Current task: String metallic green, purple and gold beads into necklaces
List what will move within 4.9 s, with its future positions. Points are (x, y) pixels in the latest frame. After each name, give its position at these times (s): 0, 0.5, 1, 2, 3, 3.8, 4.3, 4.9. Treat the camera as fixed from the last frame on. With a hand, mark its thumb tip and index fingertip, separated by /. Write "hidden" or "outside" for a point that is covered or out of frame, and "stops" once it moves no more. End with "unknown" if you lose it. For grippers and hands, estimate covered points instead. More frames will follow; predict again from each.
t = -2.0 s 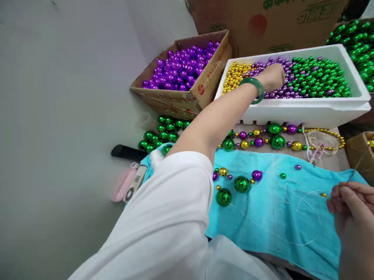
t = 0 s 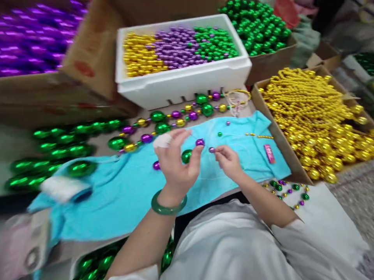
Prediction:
long beading needle with thread: (187, 146) (189, 144) (190, 150) (193, 164) (194, 168) (204, 164) (207, 163) (207, 163)
small light purple bead: (212, 150) (207, 154) (208, 159) (212, 171) (207, 171) (213, 167) (217, 166) (216, 167)
large gold bead: hidden hidden (259, 129) (144, 168) (150, 171) (162, 165) (169, 164) (166, 165)
left hand: (205, 149)/(193, 131) (314, 164)/(310, 158) (264, 135)/(260, 119) (146, 172)/(139, 160) (158, 177)/(139, 159) (175, 172)/(153, 148) (180, 169)/(171, 154) (181, 169)/(167, 155)
right hand: (215, 152)/(213, 154) (211, 157)/(209, 157) (216, 154)/(215, 159) (217, 176)/(216, 174) (212, 175)/(212, 173) (218, 170)/(217, 170) stops

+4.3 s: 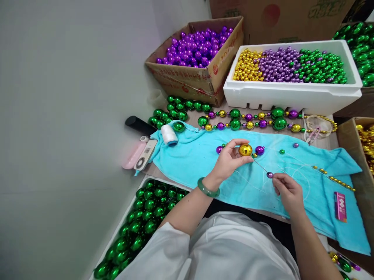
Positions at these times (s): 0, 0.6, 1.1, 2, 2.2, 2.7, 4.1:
long beading needle with thread: (261, 166) (262, 167) (258, 149) (287, 145) (287, 145) (291, 137) (271, 141)
small light purple bead: (270, 175) (269, 175) (271, 171) (297, 164) (297, 164) (301, 159) (279, 160)
large gold bead: (245, 151) (244, 150) (266, 162) (293, 156) (293, 156) (297, 150) (276, 153)
small green bead: hidden hidden hidden hidden hidden (303, 94) (272, 142)
left hand: (255, 160)/(248, 144) (255, 160)/(247, 144) (267, 181)/(267, 150) (320, 75)/(318, 75) (317, 77)/(317, 77) (305, 89)/(312, 87) (279, 139)/(277, 140)
right hand: (273, 179)/(271, 179) (272, 180)/(271, 179) (273, 175)/(272, 175) (300, 168)/(296, 168) (300, 168)/(295, 168) (303, 164)/(302, 163) (279, 162)/(279, 164)

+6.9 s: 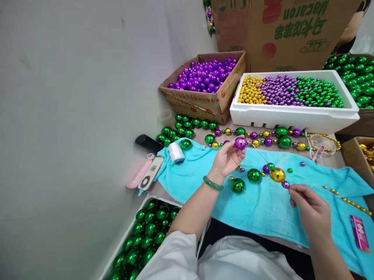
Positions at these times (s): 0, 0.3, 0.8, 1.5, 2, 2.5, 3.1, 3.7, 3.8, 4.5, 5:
long beading needle with thread: (264, 159) (262, 162) (264, 162) (267, 166) (270, 168) (269, 163) (276, 178) (277, 181) (277, 181) (277, 182) (274, 180)
small light purple bead: (286, 184) (286, 187) (287, 188) (287, 187) (290, 188) (282, 182) (288, 195) (291, 201) (291, 200) (291, 201) (288, 199)
large gold bead: (278, 175) (277, 177) (278, 178) (278, 178) (281, 181) (272, 174) (281, 188) (285, 192) (285, 192) (285, 193) (280, 190)
small green bead: (271, 166) (269, 169) (271, 170) (272, 171) (275, 174) (271, 168) (278, 183) (281, 187) (281, 187) (281, 187) (277, 185)
large purple bead: (240, 143) (242, 145) (245, 147) (257, 156) (261, 158) (265, 153) (279, 174) (274, 179) (274, 179) (270, 179) (274, 176)
left hand: (235, 141)/(243, 137) (238, 142)/(245, 139) (241, 144)/(247, 139) (256, 156)/(259, 150) (258, 161)/(260, 149) (264, 151)/(268, 144) (284, 187)/(282, 162) (281, 192)/(277, 167) (281, 192)/(276, 168) (278, 193)/(274, 169) (282, 189)/(275, 166)
right hand: (290, 190)/(289, 190) (290, 192)/(289, 192) (293, 193)/(291, 192) (293, 192)/(291, 191) (288, 187)/(287, 187) (293, 189)/(293, 189) (296, 204)/(293, 203) (293, 209)/(292, 206) (293, 208)/(292, 205) (293, 209)/(292, 206) (291, 207)/(290, 207)

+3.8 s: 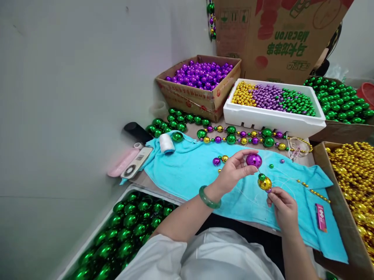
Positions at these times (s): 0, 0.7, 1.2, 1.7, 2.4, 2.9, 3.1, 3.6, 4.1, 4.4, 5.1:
long beading needle with thread: (259, 171) (259, 172) (256, 170) (257, 169) (259, 176) (259, 174) (258, 173) (257, 167) (246, 170) (242, 167) (254, 162)
small light purple bead: (269, 191) (270, 191) (266, 189) (265, 187) (272, 193) (273, 193) (270, 191) (268, 186) (267, 187) (256, 190) (263, 187)
large gold bead: (265, 184) (265, 184) (261, 182) (261, 180) (267, 185) (267, 185) (265, 183) (263, 178) (257, 179) (251, 183) (258, 181)
small green bead: (262, 177) (262, 178) (258, 176) (258, 174) (263, 180) (264, 179) (261, 177) (259, 171) (250, 173) (252, 174) (255, 177)
large purple bead: (254, 161) (251, 162) (257, 159) (261, 158) (248, 163) (247, 161) (247, 161) (251, 161) (240, 164) (243, 172) (259, 175)
left hand: (258, 169)/(257, 153) (257, 171)/(255, 154) (260, 169)/(257, 152) (267, 168)/(262, 150) (258, 174)/(253, 155) (257, 172)/(254, 155) (256, 171)/(252, 153) (248, 159)/(250, 155) (237, 159)/(238, 161) (241, 165)/(243, 166) (252, 145)/(251, 150)
right hand: (270, 194)/(269, 192) (270, 194)/(269, 193) (268, 192)/(267, 193) (273, 193)/(272, 193) (270, 195)/(269, 194) (270, 194)/(270, 194) (269, 194)/(269, 193) (266, 190)/(267, 188) (264, 188)/(266, 184) (264, 184)/(263, 183) (258, 171)/(257, 173)

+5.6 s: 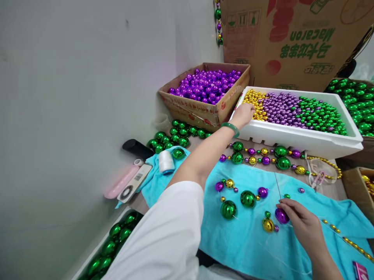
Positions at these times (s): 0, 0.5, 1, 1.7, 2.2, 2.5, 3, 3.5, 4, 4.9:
long beading needle with thread: (278, 187) (292, 187) (317, 192) (262, 200) (265, 202) (264, 200) (264, 192) (271, 186) (282, 169) hidden
large purple bead: (282, 215) (281, 215) (265, 225) stops
small gold bead: hidden hidden (269, 148) (245, 179) (246, 180) (259, 196) (273, 208) (285, 218) (292, 211) outside
large green bead: (211, 138) (211, 138) (211, 138) (211, 138) (211, 138) (211, 138) (211, 138) (211, 138) (213, 140) (217, 145)
left hand: (252, 112)/(254, 112) (249, 108)/(250, 108) (268, 149)/(271, 144) (241, 177)/(245, 175) (244, 177)/(248, 176) (261, 195)/(262, 192) (272, 194)/(270, 196) (275, 184)/(273, 188) (223, 141)/(221, 140) (213, 144)/(215, 140)
right hand: (282, 206)/(279, 203) (285, 206)/(284, 205) (307, 202)/(308, 202) (281, 231)/(276, 225) (284, 233)/(279, 227) (275, 224)/(272, 220) (271, 213)/(268, 205) (282, 210)/(279, 212) (288, 205)/(289, 206) outside

